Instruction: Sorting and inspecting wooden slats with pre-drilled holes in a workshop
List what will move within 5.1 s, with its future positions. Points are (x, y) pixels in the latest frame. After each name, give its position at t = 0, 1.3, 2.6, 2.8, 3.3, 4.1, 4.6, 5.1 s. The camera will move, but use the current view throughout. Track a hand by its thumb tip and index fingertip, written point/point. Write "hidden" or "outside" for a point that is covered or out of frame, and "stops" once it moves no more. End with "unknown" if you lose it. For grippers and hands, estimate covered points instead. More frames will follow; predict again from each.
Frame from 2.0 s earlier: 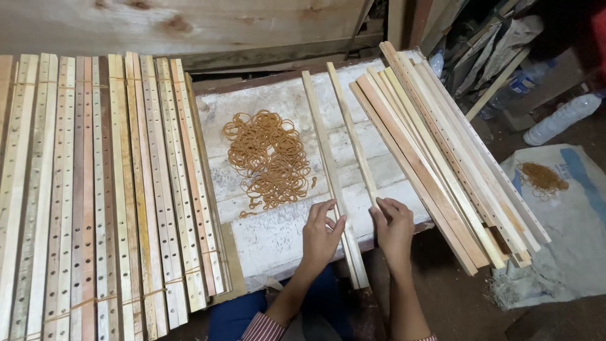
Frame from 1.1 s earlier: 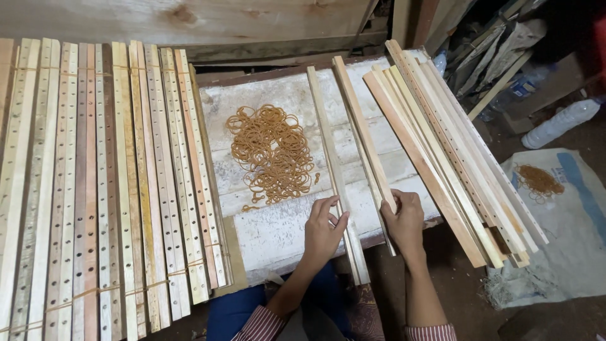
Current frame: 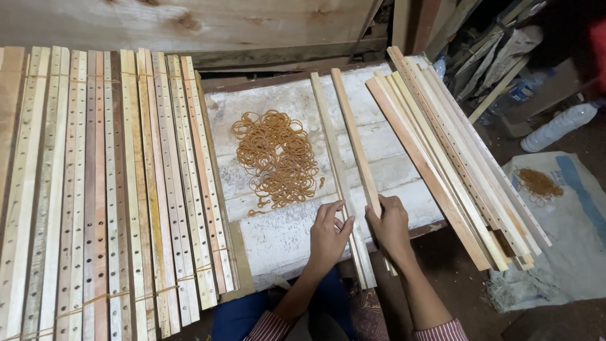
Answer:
salmon-pink wooden slat: (426, 174) (384, 167) stops
pale yellow slats: (437, 172) (437, 172) (428, 167) (431, 170) (426, 170) (405, 160) (398, 160) (398, 160)
cream-white wooden slat: (468, 159) (468, 159) (468, 159) (468, 159) (468, 159) (468, 159) (468, 159) (462, 145)
right hand: (369, 207)/(380, 196) (389, 177)/(396, 170) (423, 174)/(429, 170) (423, 174)/(429, 171) (417, 171)/(427, 165) (403, 169)/(409, 157) (424, 146)/(437, 137) (456, 151)/(469, 155)

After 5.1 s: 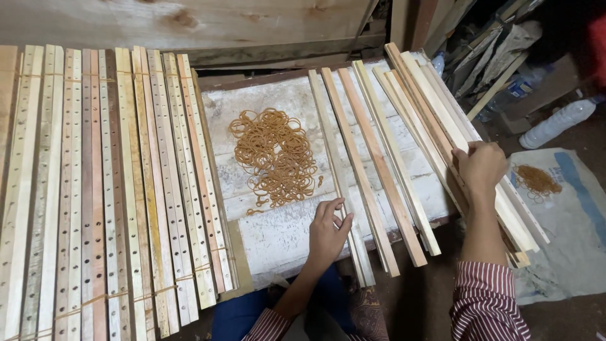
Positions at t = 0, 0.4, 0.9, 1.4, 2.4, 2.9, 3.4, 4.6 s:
cream-white wooden slat: (461, 144) (400, 155) (385, 163) stops
pinkish-brown drilled slat: (437, 134) (437, 134) (437, 134) (437, 134) (432, 135) (413, 147) (409, 152) (410, 153)
right hand: (454, 149)/(468, 154) (396, 166)/(408, 162) (376, 167)/(391, 166) (393, 164)/(398, 149) (436, 155)/(444, 152) (418, 166)/(426, 158) (414, 173)/(421, 166) (461, 147)/(464, 156)

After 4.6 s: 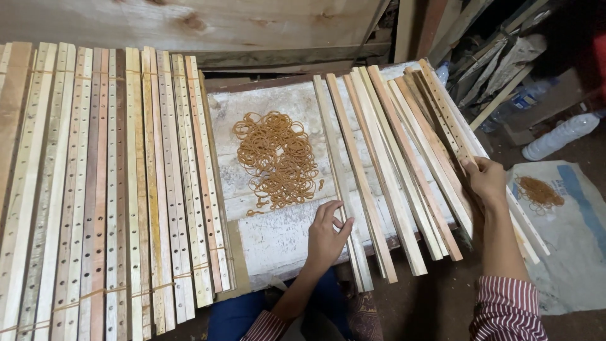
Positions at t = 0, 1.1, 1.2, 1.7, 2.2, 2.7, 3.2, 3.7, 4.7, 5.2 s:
bundle of pale drilled slats: (339, 182) (339, 182) (339, 182) (339, 182) (339, 182) (329, 171) (303, 191) (282, 179) (99, 256) (60, 278)
golden drilled slat: (471, 159) (477, 151) (470, 156) (445, 171) (430, 182) stops
left hand: (351, 219)/(343, 204) (350, 220)/(343, 205) (350, 220)/(343, 205) (350, 220)/(341, 205) (349, 223)/(341, 208) (343, 248)/(335, 231) (315, 306)/(299, 266) (226, 320)/(229, 282) (212, 247)/(199, 219) (224, 246)/(220, 224)
right hand: (464, 157)/(466, 166) (469, 150)/(485, 148) (460, 155)/(474, 152) (434, 174)/(445, 169) (401, 192)/(405, 189) (345, 253)/(358, 235) (302, 261)/(310, 249) (267, 211)/(264, 204) (266, 203)/(263, 199) (267, 226)/(282, 200)

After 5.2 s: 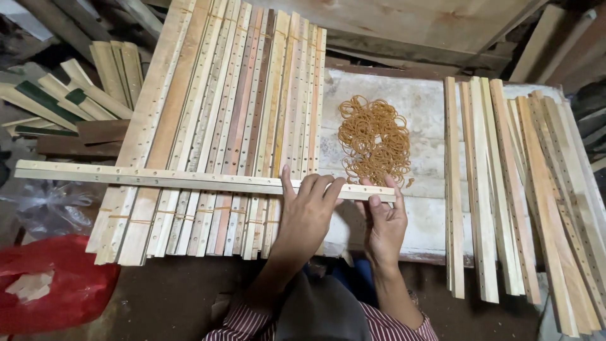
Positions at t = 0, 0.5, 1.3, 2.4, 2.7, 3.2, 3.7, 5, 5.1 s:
bundle of pale drilled slats: (206, 182) (199, 184) (203, 182) (217, 187) (206, 194) (204, 138) (359, 100) (401, 116) (397, 115)
left hand: (342, 199)/(343, 180) (345, 207)/(341, 188) (347, 205)/(342, 185) (342, 203)/(360, 188) (347, 215)/(357, 200) (351, 216)/(375, 200) (393, 193)/(390, 173) (393, 221)/(393, 196) (392, 218)/(392, 192)
right hand: (374, 196)/(389, 178) (401, 161)/(397, 156) (399, 155)/(407, 148) (394, 225)/(390, 257) (419, 218)/(385, 201) (398, 227)/(385, 215) (386, 245)/(391, 231) (377, 226)/(372, 214) (382, 232)/(373, 219)

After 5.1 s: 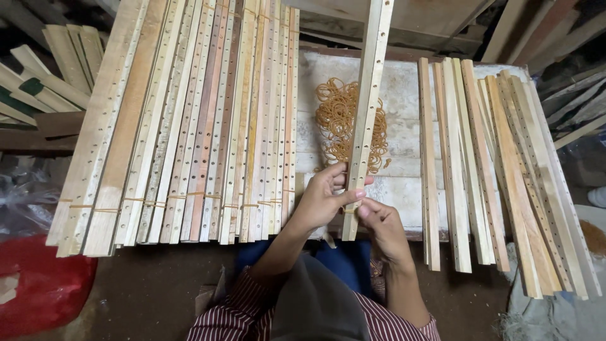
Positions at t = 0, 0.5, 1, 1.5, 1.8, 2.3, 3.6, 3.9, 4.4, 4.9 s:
bundle of pale drilled slats: (370, 90) (365, 93) (368, 96) (410, 87) (445, 163) (224, 156) (185, 155) (186, 155) (189, 158) (192, 156)
left hand: (367, 192)/(366, 167) (367, 195)/(366, 175) (369, 199)/(368, 180) (364, 206)/(361, 179) (312, 194)/(352, 160) (158, 179)/(156, 138) (325, 179)/(328, 159) (327, 177)/(327, 158) (328, 177)/(329, 155) (331, 180)/(330, 159)
right hand: (358, 208)/(350, 197) (346, 216)/(339, 204) (352, 213)/(340, 207) (393, 192)/(383, 163) (493, 161)/(478, 138) (385, 149)/(379, 151) (358, 133)/(357, 132) (381, 129)/(383, 130) (389, 166)/(390, 170) (372, 128)/(371, 123)

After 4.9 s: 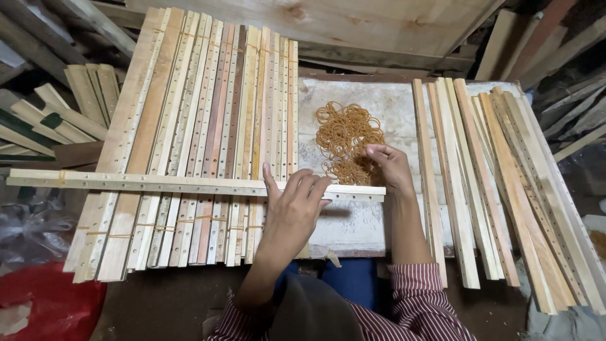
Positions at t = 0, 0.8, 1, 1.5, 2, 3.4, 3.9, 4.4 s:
bundle of pale drilled slats: (197, 186) (201, 188) (209, 190) (202, 187) (192, 142) (363, 116) (327, 126) (246, 145)
left hand: (330, 203)/(328, 183) (327, 205)/(332, 184) (332, 210)/(347, 186) (334, 208)/(358, 200) (345, 212)/(362, 209) (364, 209)/(353, 184) (344, 207)/(331, 184) (248, 207)/(249, 187)
right hand: (369, 149)/(368, 144) (374, 218)/(373, 179) (332, 233)/(339, 181) (407, 211)/(400, 205) (380, 229)/(379, 211) (347, 242)/(339, 240) (336, 235)/(347, 206) (259, 211)/(269, 181)

